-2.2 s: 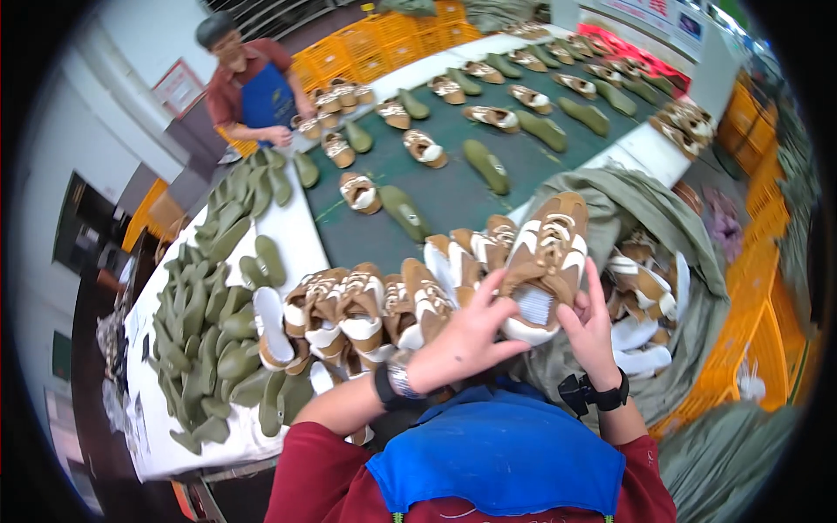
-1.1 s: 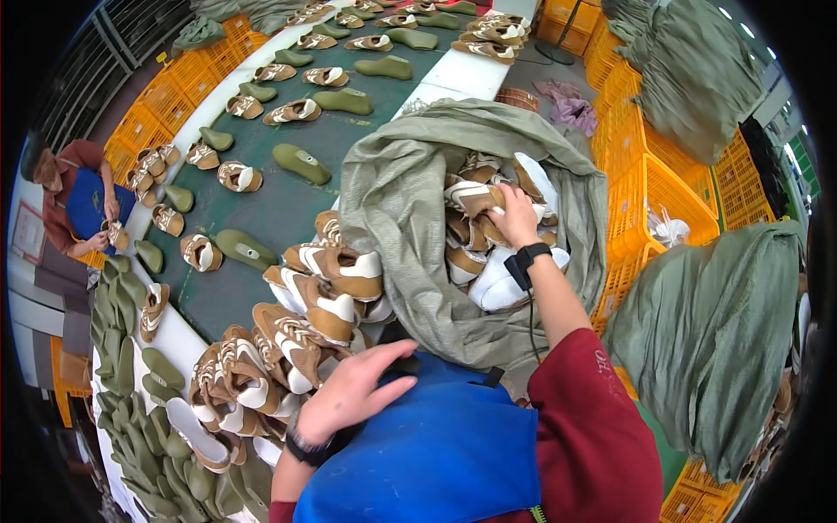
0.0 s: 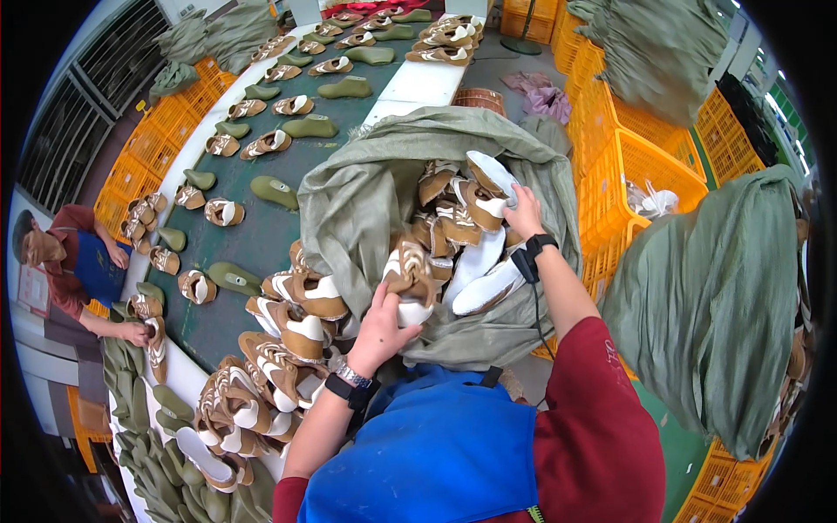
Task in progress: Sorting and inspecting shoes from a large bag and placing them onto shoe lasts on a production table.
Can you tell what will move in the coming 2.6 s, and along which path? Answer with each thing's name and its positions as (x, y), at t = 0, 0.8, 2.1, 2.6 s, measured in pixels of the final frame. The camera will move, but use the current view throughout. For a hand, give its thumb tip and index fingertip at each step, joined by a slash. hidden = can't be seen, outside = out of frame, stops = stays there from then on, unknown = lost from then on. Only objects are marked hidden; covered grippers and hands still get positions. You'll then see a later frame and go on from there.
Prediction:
left hand: (416, 330)/(398, 301) (417, 330)/(403, 297) (272, 484)/(248, 474) (488, 520)/outside
right hand: (511, 201)/(515, 185) (529, 186)/(517, 176) (304, 238)/(304, 236) (384, 503)/(387, 498)

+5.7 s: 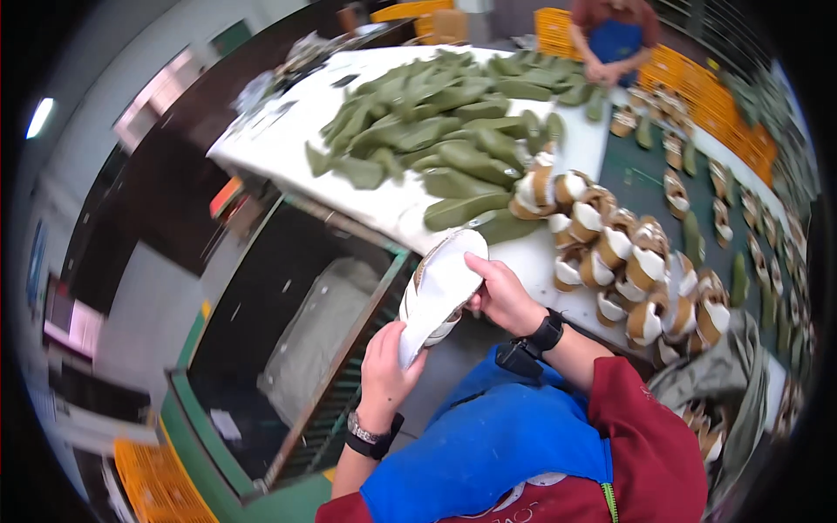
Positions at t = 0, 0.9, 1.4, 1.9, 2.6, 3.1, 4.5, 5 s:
brown and white sneaker: (442, 294) (603, 199) (725, 265) (717, 187) (622, 164) stops
green shoe last: hidden hidden (583, 122) (583, 122) (637, 191) (649, 210) stops
brown and white sneaker: hidden hidden hidden hidden hidden hidden (654, 453) (669, 428)
left hand: (423, 356)/(403, 327) (612, 227)/(603, 207) (528, 178)/(530, 158) (552, 136)/(555, 129) (531, 131)/(538, 124) (501, 152)/(510, 144) (642, 415)/(652, 405) (659, 418)/(674, 413)
right hand: (469, 256)/(455, 277) (626, 276)/(634, 248) (745, 281)/(748, 282) (727, 167)/(736, 182) (626, 185)/(633, 175) (648, 211)/(651, 211) (644, 468)/(642, 473) (672, 432)/(675, 430)

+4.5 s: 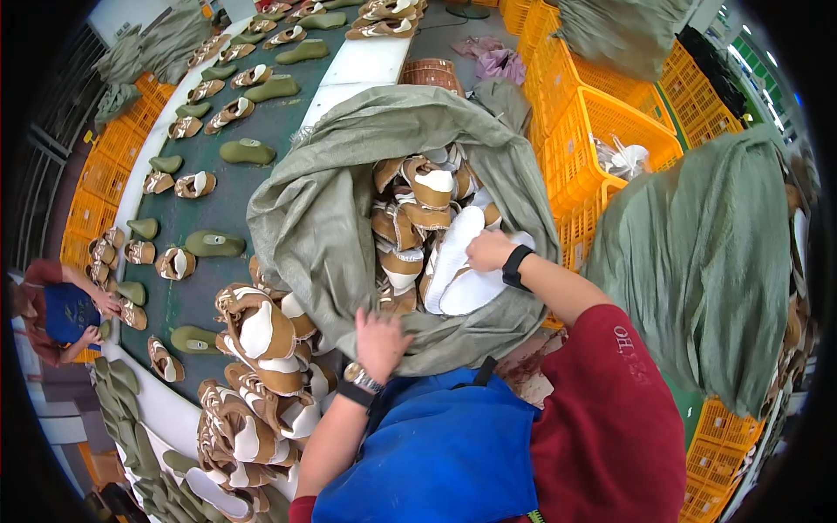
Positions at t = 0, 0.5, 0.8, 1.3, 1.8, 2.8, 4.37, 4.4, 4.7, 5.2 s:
brown and white sneaker: (451, 255) (420, 261) (403, 260) (389, 271) (375, 251) stops
brown and white sneaker: (426, 180) (426, 180) (426, 180) (422, 180) (439, 169) stops
brown and white sneaker: hidden hidden hidden hidden (439, 245) (360, 284) (311, 289) (318, 288) (301, 290) (271, 295)
brown and white sneaker: hidden hidden hidden hidden hidden (420, 244) (398, 202) (379, 229) (307, 278) (284, 351)
left hand: (410, 337)/(395, 322) (409, 319)/(399, 298) (400, 314)/(396, 264) (386, 310)/(388, 274) (434, 310)/(390, 258) (367, 319)/(351, 292) (363, 343)/(306, 323) (370, 342)/(307, 321) (370, 363)/(305, 334) (309, 399)/(265, 372)
right hand: (472, 264)/(478, 258) (423, 262)/(420, 253) (413, 287)/(402, 285) (408, 192)/(411, 168) (444, 180)/(435, 197) (436, 195)/(429, 194) (413, 219)/(412, 213) (391, 261)/(397, 249) (352, 343)/(355, 325) (387, 269)/(372, 254)

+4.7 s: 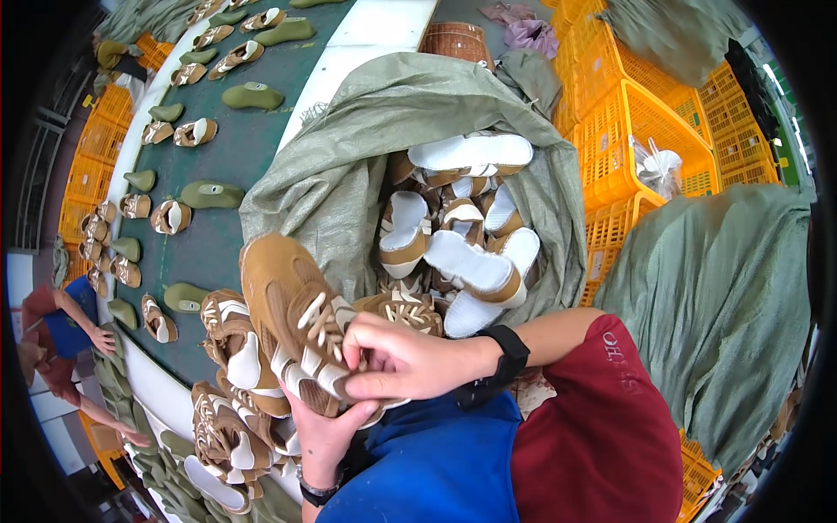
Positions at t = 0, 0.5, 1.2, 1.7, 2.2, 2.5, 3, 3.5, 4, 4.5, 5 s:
brown and white sneaker: (295, 306) (260, 315) (192, 486) (165, 459) (145, 398) (154, 402) (130, 475) hidden hidden hidden hidden
brown and white sneaker: (301, 320) (278, 394) outside (156, 479) (128, 406) (138, 408) (121, 475) hidden hidden hidden hidden
brown and white sneaker: (404, 229) (408, 210) (181, 465) (227, 419) stops
green shoe last: hidden hidden hidden hidden hidden hidden hidden hidden outside (230, 499) (199, 517)
brown and white sneaker: hidden hidden hidden hidden hidden hidden hidden (432, 243) (419, 262) (420, 256) (422, 250)
left hand: (372, 401)/(300, 354) (307, 438)/(258, 397) (236, 491)/(232, 454) (157, 495)/(150, 479) (134, 417)/(135, 405) (138, 428)/(143, 414) outside/(156, 517) (274, 475)/(252, 454) (231, 491)/(217, 490) (239, 487)/(231, 484) (199, 520)/(197, 521)
right hand: (355, 394)/(357, 366) (394, 257)/(379, 238) (251, 520)/(212, 491) (243, 481)/(229, 463) (314, 424)/(310, 409) (305, 414)/(301, 400) (299, 382)/(291, 369) (460, 256)/(461, 247) (415, 255)/(412, 248) (434, 222)/(436, 215) (421, 240)/(425, 235)

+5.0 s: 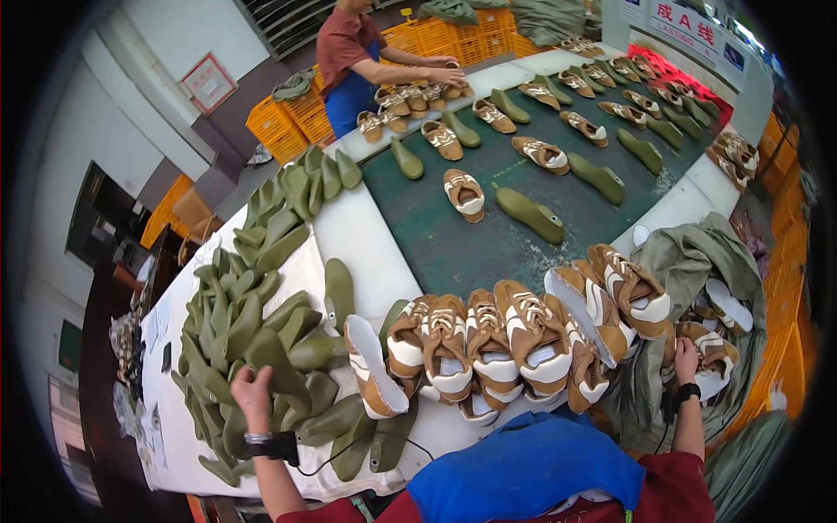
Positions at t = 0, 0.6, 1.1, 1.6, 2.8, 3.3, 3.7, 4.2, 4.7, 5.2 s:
green shoe last: (275, 366) (452, 228) (485, 237) stops
brown and white sneaker: (667, 350) (667, 357) (667, 362) (700, 344) (684, 356) (707, 343) (707, 343) hidden hidden hidden
brown and white sneaker: hidden hidden hidden hidden hidden (635, 358) (645, 358) (721, 309) (669, 332) (347, 239)
left hand: (267, 367)/(259, 364) (445, 251)/(455, 246) (445, 250)/(454, 247) (553, 405)/(575, 382) (605, 408)/(621, 388) (627, 408)/(640, 387) (645, 413)/(656, 392) (630, 402)/(645, 383) (636, 387)/(670, 366) (330, 258)/(346, 262)
right hand: (682, 341)/(680, 341) (683, 357)/(681, 356) (679, 374)/(676, 363) (705, 357)/(702, 353) (693, 338)/(699, 333) (655, 353)/(656, 342) (654, 359)/(656, 344) (747, 317)/(747, 308) (694, 355)/(676, 338) (684, 364)/(699, 349)

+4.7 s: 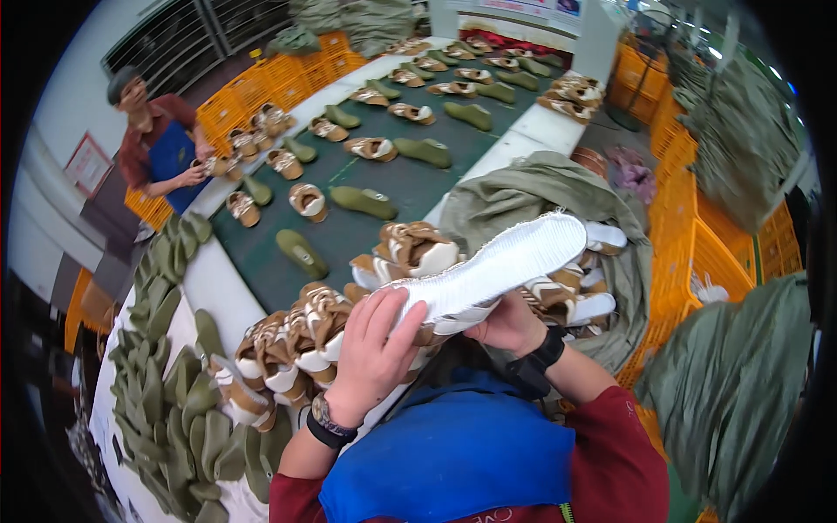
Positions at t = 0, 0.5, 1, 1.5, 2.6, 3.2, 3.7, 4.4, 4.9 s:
brown and white sneaker: (484, 277) (194, 293) (201, 278) (201, 278) (201, 278) (201, 278) (201, 278) hidden hidden
brown and white sneaker: hidden (549, 289) (588, 269) (310, 341) (268, 251) (281, 236) stops
large grey-green woven sack: (549, 255) (549, 255) (549, 255) (549, 255) (549, 255) (549, 255) (549, 255) (536, 277) (543, 241)
left hand: (408, 341)/(417, 309) (171, 310)/(184, 310) (197, 293)/(201, 293) (211, 389)/(163, 346) (249, 413)/(229, 397) (252, 419)/(230, 398) (280, 430)/(279, 405) (468, 389)/(458, 366) (518, 288)/(519, 283)
right hand: (487, 289)/(458, 280) (551, 301)/(565, 281) (603, 308)/(607, 294) (348, 347)/(329, 353) (268, 255)/(272, 249) (247, 230)/(244, 228) (556, 314)/(557, 307) (567, 368)/(562, 360) (615, 214)/(611, 209)

